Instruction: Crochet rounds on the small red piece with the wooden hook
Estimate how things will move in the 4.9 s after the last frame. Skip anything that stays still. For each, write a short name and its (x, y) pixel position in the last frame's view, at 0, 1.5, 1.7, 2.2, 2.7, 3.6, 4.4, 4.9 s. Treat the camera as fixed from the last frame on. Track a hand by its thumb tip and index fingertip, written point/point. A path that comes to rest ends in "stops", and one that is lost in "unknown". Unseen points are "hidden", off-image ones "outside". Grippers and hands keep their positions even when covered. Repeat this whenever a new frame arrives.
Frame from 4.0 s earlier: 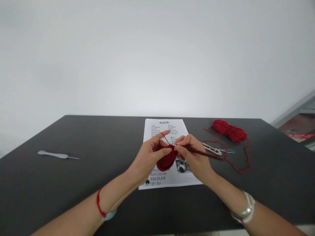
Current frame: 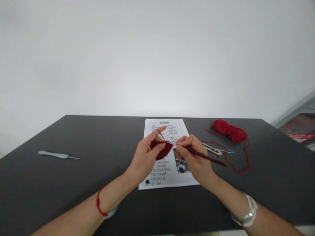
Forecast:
small red crochet piece: (163, 151) (165, 159) (163, 158) (156, 160) (155, 161) (163, 157) stops
wooden crochet hook: (198, 154) (190, 178) (199, 152) (201, 147) (199, 145) (201, 147) (192, 171) (188, 170)
left hand: (167, 144)/(168, 128) (174, 150)/(173, 135) (169, 148)/(170, 133) (163, 151)/(170, 136) (164, 154)/(171, 142) (171, 148)/(171, 136) (172, 148)/(170, 136) (173, 146)/(170, 134)
right hand: (177, 146)/(181, 149) (173, 156)/(171, 162) (177, 149)/(180, 149) (180, 148)/(186, 148) (184, 148)/(190, 149) (182, 146)/(188, 149) (173, 154)/(173, 160) (173, 153)/(171, 159)

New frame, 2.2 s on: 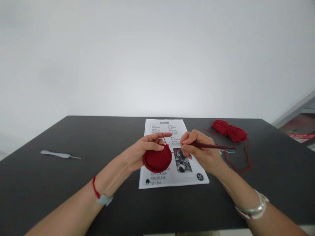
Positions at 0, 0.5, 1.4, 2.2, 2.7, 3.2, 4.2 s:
small red crochet piece: (157, 159) (157, 160) (165, 155) (166, 157) (166, 155) (164, 151) (167, 157)
wooden crochet hook: (202, 146) (201, 143) (202, 146) (193, 169) (190, 168) (196, 143) (198, 152)
left hand: (165, 150)/(171, 135) (166, 153)/(172, 141) (172, 147)/(172, 135) (173, 147)/(172, 135) (174, 145)/(171, 133) (168, 143)/(170, 130) (177, 147)/(173, 131)
right hand: (182, 147)/(187, 147) (185, 147)/(191, 148) (184, 144)/(189, 147) (175, 153)/(174, 159) (174, 152)/(173, 157) (181, 140)/(186, 145) (176, 147)/(179, 150)

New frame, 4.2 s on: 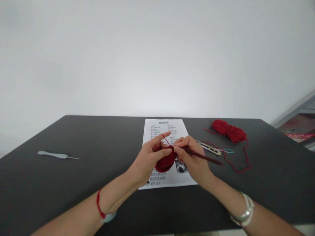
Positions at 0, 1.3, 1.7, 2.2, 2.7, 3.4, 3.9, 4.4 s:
small red crochet piece: (165, 159) (152, 163) (163, 154) (163, 158) (163, 154) (164, 154) (164, 157) (163, 151)
wooden crochet hook: (196, 154) (199, 147) (195, 144) (197, 144) (200, 163) (194, 172) (191, 173) (198, 160)
left hand: (175, 149)/(172, 132) (161, 155)/(169, 144) (171, 147)/(170, 135) (170, 146)/(168, 134) (170, 146)/(167, 134) (170, 145)/(166, 134) (175, 149)/(172, 137) (169, 143)/(166, 128)
right hand: (174, 148)/(178, 151) (183, 152)/(188, 151) (179, 142)/(184, 144) (183, 142)/(187, 146) (177, 152)/(180, 157) (175, 155)/(175, 161) (174, 157)/(170, 166) (176, 150)/(180, 155)

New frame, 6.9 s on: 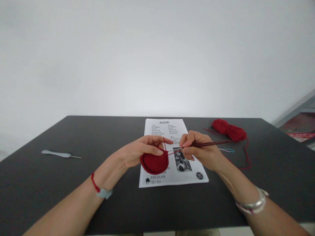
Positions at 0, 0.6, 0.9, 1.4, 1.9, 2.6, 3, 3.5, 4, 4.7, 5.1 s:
small red crochet piece: (155, 160) (165, 153) (165, 153) (165, 152) (165, 150) (165, 151) (164, 148) (164, 149) (166, 155) (159, 153) (155, 160)
wooden crochet hook: (201, 145) (195, 141) (198, 141) (203, 152) (195, 167) (192, 168) (201, 145) (202, 146) (186, 170) (202, 145) (201, 145)
left hand: (166, 155)/(172, 144) (173, 146)/(172, 136) (174, 147)/(173, 137) (172, 144)/(171, 134) (174, 144)/(170, 136) (172, 144)/(169, 130) (168, 144)/(171, 130) (169, 143)/(170, 131) (176, 147)/(172, 131) (166, 147)/(170, 134) (163, 155)/(171, 145)
right hand: (184, 151)/(189, 149) (180, 139)/(184, 141) (183, 140)/(187, 143) (181, 144)/(185, 149) (175, 151)/(176, 157) (176, 153)/(175, 158) (181, 141)/(186, 146) (181, 144)/(187, 147) (173, 153)/(172, 159) (181, 145)/(185, 146) (182, 151)/(187, 149)

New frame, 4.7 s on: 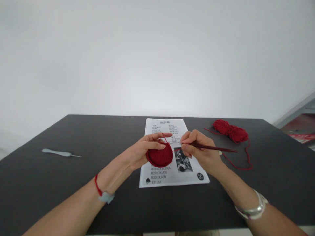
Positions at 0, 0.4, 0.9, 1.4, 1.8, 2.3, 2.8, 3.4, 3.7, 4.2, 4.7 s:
small red crochet piece: (159, 154) (155, 160) (165, 153) (166, 153) (165, 152) (166, 157) (165, 151) (165, 149) (163, 148) (167, 156) (164, 155)
wooden crochet hook: (203, 146) (202, 146) (196, 142) (202, 145) (203, 153) (192, 170) (198, 158) (202, 156) (200, 160) (197, 157) (201, 148)
left hand: (167, 148)/(171, 135) (164, 155)/(171, 146) (175, 147)/(175, 136) (172, 146)/(169, 144) (171, 144)/(170, 135) (175, 149)/(173, 137) (170, 143)/(170, 130) (168, 142)/(171, 131) (167, 142)/(171, 137) (177, 147)/(173, 131) (169, 146)/(170, 132)
right hand: (182, 146)/(186, 147) (183, 152)/(188, 150) (181, 139)/(185, 143) (184, 142)/(189, 146) (181, 146)/(186, 150) (174, 153)/(174, 161) (178, 148)/(180, 151) (179, 147)/(183, 151) (179, 147)/(183, 151) (176, 148)/(179, 151) (179, 144)/(184, 145)

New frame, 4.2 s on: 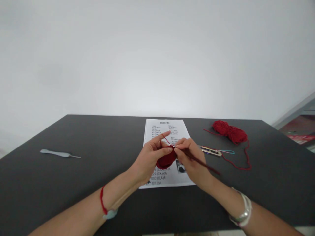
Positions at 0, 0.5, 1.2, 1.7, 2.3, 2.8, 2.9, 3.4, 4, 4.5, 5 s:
small red crochet piece: (166, 157) (163, 156) (155, 162) (161, 156) (164, 155) (163, 154) (163, 154) (164, 154) (166, 155) (165, 155) (162, 149)
wooden crochet hook: (195, 159) (200, 149) (203, 150) (197, 143) (198, 144) (204, 160) (204, 160) (204, 156) (193, 170) (184, 176) (197, 145)
left hand: (175, 149)/(172, 132) (168, 147)/(169, 133) (164, 154)/(171, 142) (169, 150)/(171, 138) (172, 148)/(170, 135) (171, 146)/(169, 135) (170, 146)/(169, 134) (171, 145)/(168, 133) (174, 148)/(171, 136) (175, 148)/(170, 132) (165, 144)/(169, 132)
right hand: (174, 150)/(178, 153) (177, 145)/(183, 147) (183, 154)/(189, 153) (183, 145)/(188, 147) (183, 142)/(188, 146) (179, 149)/(184, 153) (179, 149)/(184, 153) (181, 148)/(186, 153) (174, 155)/(172, 159) (173, 155)/(170, 162) (180, 142)/(185, 146)

